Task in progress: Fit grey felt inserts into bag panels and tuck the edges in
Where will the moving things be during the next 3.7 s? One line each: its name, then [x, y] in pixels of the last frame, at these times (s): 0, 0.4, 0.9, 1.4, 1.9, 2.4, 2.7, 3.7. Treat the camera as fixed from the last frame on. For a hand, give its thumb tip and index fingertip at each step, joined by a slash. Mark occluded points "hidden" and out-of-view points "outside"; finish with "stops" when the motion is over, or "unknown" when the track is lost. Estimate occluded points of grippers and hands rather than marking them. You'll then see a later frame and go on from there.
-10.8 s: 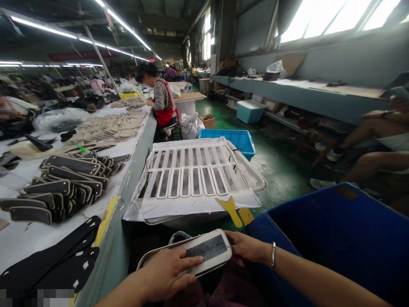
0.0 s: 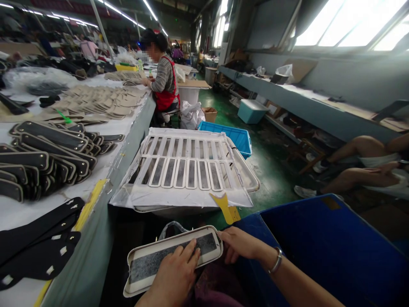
left hand: [190, 269]/[199, 250] [195, 273]/[200, 250] [198, 274]/[199, 249] [201, 283]/[200, 249] [119, 269]/[112, 277] [133, 263]/[128, 263] [173, 244]/[183, 224] [193, 248]/[203, 232]
right hand: [219, 234]/[221, 252] [218, 236]/[220, 248] [215, 237]/[218, 245] [211, 241]/[219, 250] [211, 241]/[217, 247] [211, 242]/[206, 237] [213, 237]/[207, 220] [206, 232]/[208, 231]

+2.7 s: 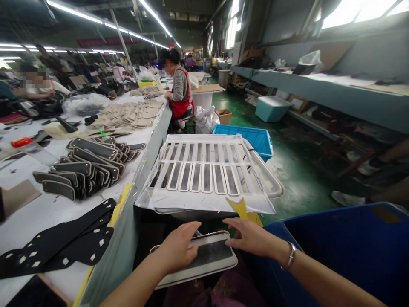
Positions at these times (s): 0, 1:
left hand: [189, 248]/[198, 229] [208, 254]/[218, 239]
right hand: [228, 245]/[222, 227] [221, 239]/[223, 238]

